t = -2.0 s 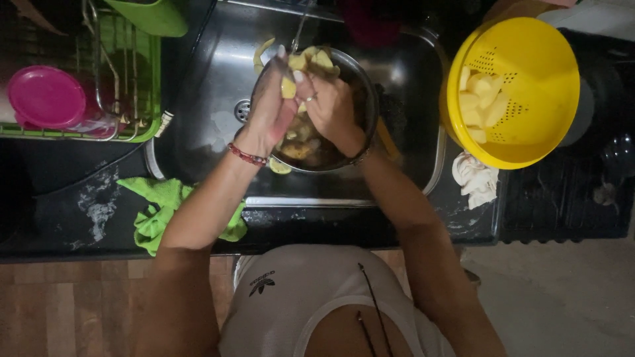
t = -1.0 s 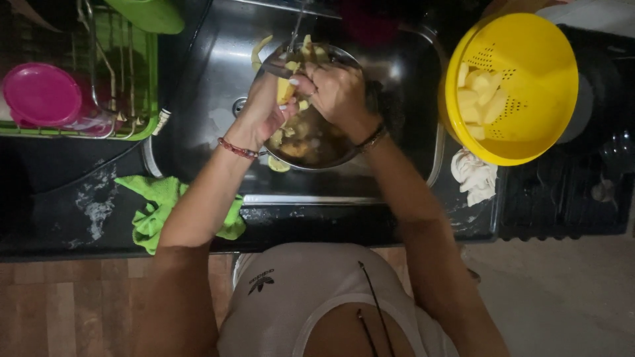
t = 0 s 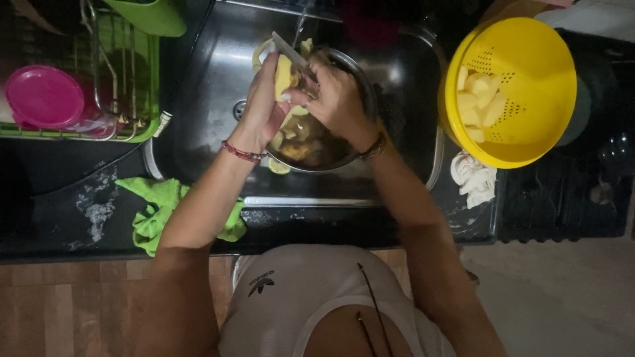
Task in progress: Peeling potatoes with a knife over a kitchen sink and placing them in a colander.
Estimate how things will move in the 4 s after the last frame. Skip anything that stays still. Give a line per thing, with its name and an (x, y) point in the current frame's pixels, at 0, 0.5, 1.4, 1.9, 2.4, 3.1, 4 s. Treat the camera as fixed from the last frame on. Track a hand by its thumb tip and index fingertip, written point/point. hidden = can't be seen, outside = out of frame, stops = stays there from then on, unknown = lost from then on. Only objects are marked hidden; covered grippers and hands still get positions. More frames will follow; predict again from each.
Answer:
small kitchen knife: (295, 58) (278, 78) (321, 75) (299, 43) (329, 61) (437, 95) (357, 75)
potato piece: (284, 76) (290, 80) (290, 68) (264, 62) (270, 88) (410, 89) hidden
left hand: (276, 52)/(301, 59) (293, 64)/(300, 68) (284, 50)/(296, 50) (273, 73)/(270, 52) (274, 94)/(270, 79) (408, 95)/(414, 82) (350, 130)/(354, 132)
right hand: (285, 96)/(307, 76) (285, 102)/(305, 83) (328, 94)/(332, 103) (310, 55)/(309, 51) (317, 66)/(327, 50) (416, 105)/(432, 108) (358, 94)/(362, 78)

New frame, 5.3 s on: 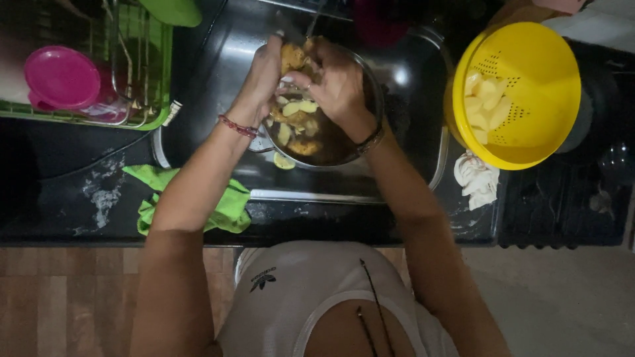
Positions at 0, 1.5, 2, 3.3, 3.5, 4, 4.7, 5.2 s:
small kitchen knife: (296, 36) (303, 42) (299, 48) (287, 67) (298, 59) (312, 42) (293, 61) (306, 49)
potato piece: (294, 59) (302, 61) (311, 51) (298, 54) (294, 56) (302, 61) (299, 65) (289, 59)
left hand: (278, 35)/(294, 61) (292, 42)/(301, 46) (292, 48)/(292, 43) (286, 51)/(310, 50) (279, 44)/(308, 45) (296, 49)/(311, 41) (290, 50)/(304, 40) (279, 42)/(294, 33)
right hand: (288, 76)/(309, 59) (312, 65)/(318, 83) (308, 70)/(328, 79) (292, 80)/(311, 82) (306, 74)/(306, 91) (297, 75)/(315, 70) (290, 93)/(317, 81) (309, 71)/(304, 77)

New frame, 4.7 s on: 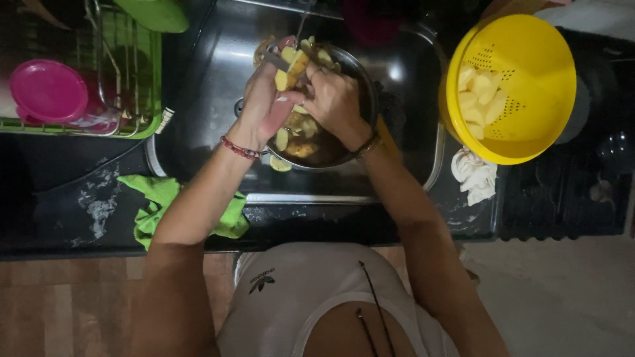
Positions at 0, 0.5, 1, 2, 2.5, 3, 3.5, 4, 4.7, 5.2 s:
small kitchen knife: (283, 64) (295, 53) (288, 63) (295, 63) (283, 65) (281, 82) (301, 56) (281, 66) (275, 79) (297, 56)
left hand: (280, 54)/(293, 43) (268, 47)/(282, 37) (276, 52)/(292, 47) (285, 56)/(302, 65) (282, 49)/(306, 49) (278, 51)/(297, 52) (284, 51)/(304, 59) (278, 50)/(301, 52) (278, 56)/(284, 45) (271, 44)/(290, 57)
right hand: (281, 98)/(308, 84) (299, 75)/(294, 81) (280, 97)/(305, 66) (284, 94)/(309, 82) (289, 94)/(306, 74) (290, 93)/(303, 94) (289, 88)/(306, 74) (284, 98)/(303, 70) (284, 94)/(300, 78) (293, 81)/(310, 76)

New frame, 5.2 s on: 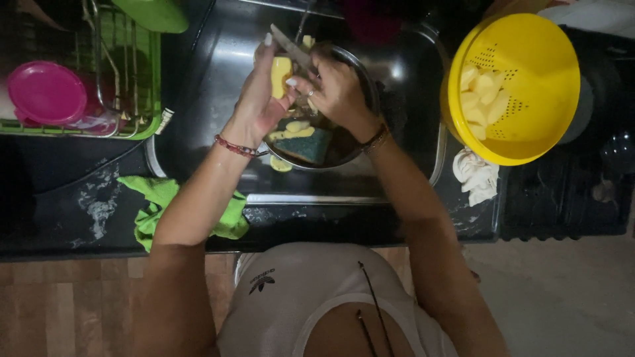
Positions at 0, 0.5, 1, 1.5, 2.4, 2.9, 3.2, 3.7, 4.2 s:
small kitchen knife: (298, 55) (293, 57) (284, 63) (275, 83) (305, 64) (380, 69) (431, 72) (523, 78) (413, 80)
potato piece: (281, 76) (284, 78) (286, 76) (279, 67) (289, 54) (301, 51) (294, 51) hidden hidden
left hand: (271, 43)/(290, 56) (279, 48)/(300, 61) (281, 52)/(299, 55) (270, 45)/(287, 47) (279, 42)/(287, 37) (282, 28)/(293, 40) (272, 32)/(282, 42) (349, 114)/(350, 94) (345, 125)/(346, 110)
right hand: (293, 80)/(311, 75) (286, 89)/(311, 83) (288, 94)/(304, 65) (285, 92)/(298, 83) (316, 79)/(317, 105) (314, 44)/(310, 40) (301, 38)/(306, 19) (506, 71)/(524, 68) (405, 95)/(422, 93)

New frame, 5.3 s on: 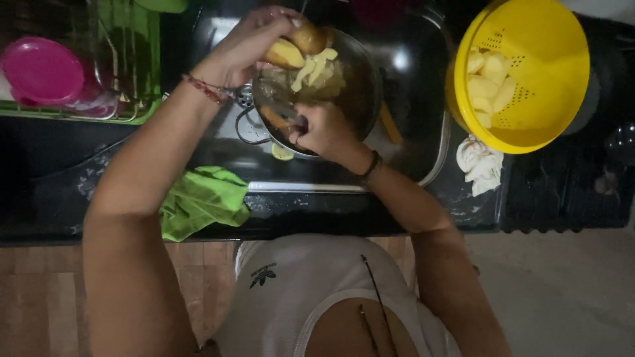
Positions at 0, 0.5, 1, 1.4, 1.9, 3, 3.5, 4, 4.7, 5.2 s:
small kitchen knife: (289, 114) (311, 78) (337, 35) (330, 41) (316, 33) (288, 37) (277, 67) (294, 51) (280, 60) (317, 32)
rounded potato half: (309, 39) (302, 30) (305, 38) (300, 57) (301, 56) (294, 59) (290, 52) (294, 58) (287, 59) (298, 46)
skin-on potato wedge: (284, 55) (281, 54) (303, 81) hidden hidden hidden hidden hidden hidden hidden
orange and green sponge: (277, 117) (219, 110) stops
left hand: (303, 29)/(308, 25) (295, 20)/(301, 14) (302, 43)/(317, 59) (294, 35)/(308, 44) (291, 40)/(311, 39) (288, 36)/(307, 48) (282, 39)/(298, 43) (284, 32)/(309, 28) (284, 35)/(300, 41) (284, 34)/(307, 44)
right hand: (293, 134)/(297, 130) (308, 91)/(306, 102) (323, 48)/(323, 45) (324, 59)/(322, 68) (319, 52)/(314, 73) (282, 92)/(313, 85) (291, 79)/(305, 89) (287, 90)/(316, 80) (283, 90)/(307, 74) (309, 57)/(320, 58)

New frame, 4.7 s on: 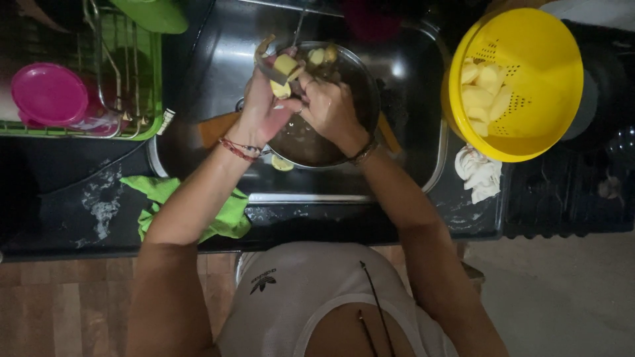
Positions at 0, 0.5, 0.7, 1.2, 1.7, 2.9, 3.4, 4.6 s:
small kitchen knife: (278, 76) (313, 49) (310, 46) (301, 46) (304, 43) (310, 47) (283, 70) (295, 66)
rounded potato half: (284, 75) (294, 63) (295, 68) (293, 69) (296, 68) (296, 75) (296, 69) (291, 83)
left hand: (281, 52)/(296, 58) (281, 53)/(303, 61) (281, 52)/(308, 63) (279, 54)/(285, 62) (283, 59)/(284, 57) (285, 59)/(302, 68) (276, 59)/(291, 63) (290, 56)/(314, 57)
right hand: (281, 104)/(305, 89) (305, 73)/(316, 73) (297, 84)/(319, 78) (292, 87)/(322, 87) (292, 90)/(325, 82) (287, 96)/(315, 79) (292, 88)/(300, 94) (301, 89)/(307, 96)

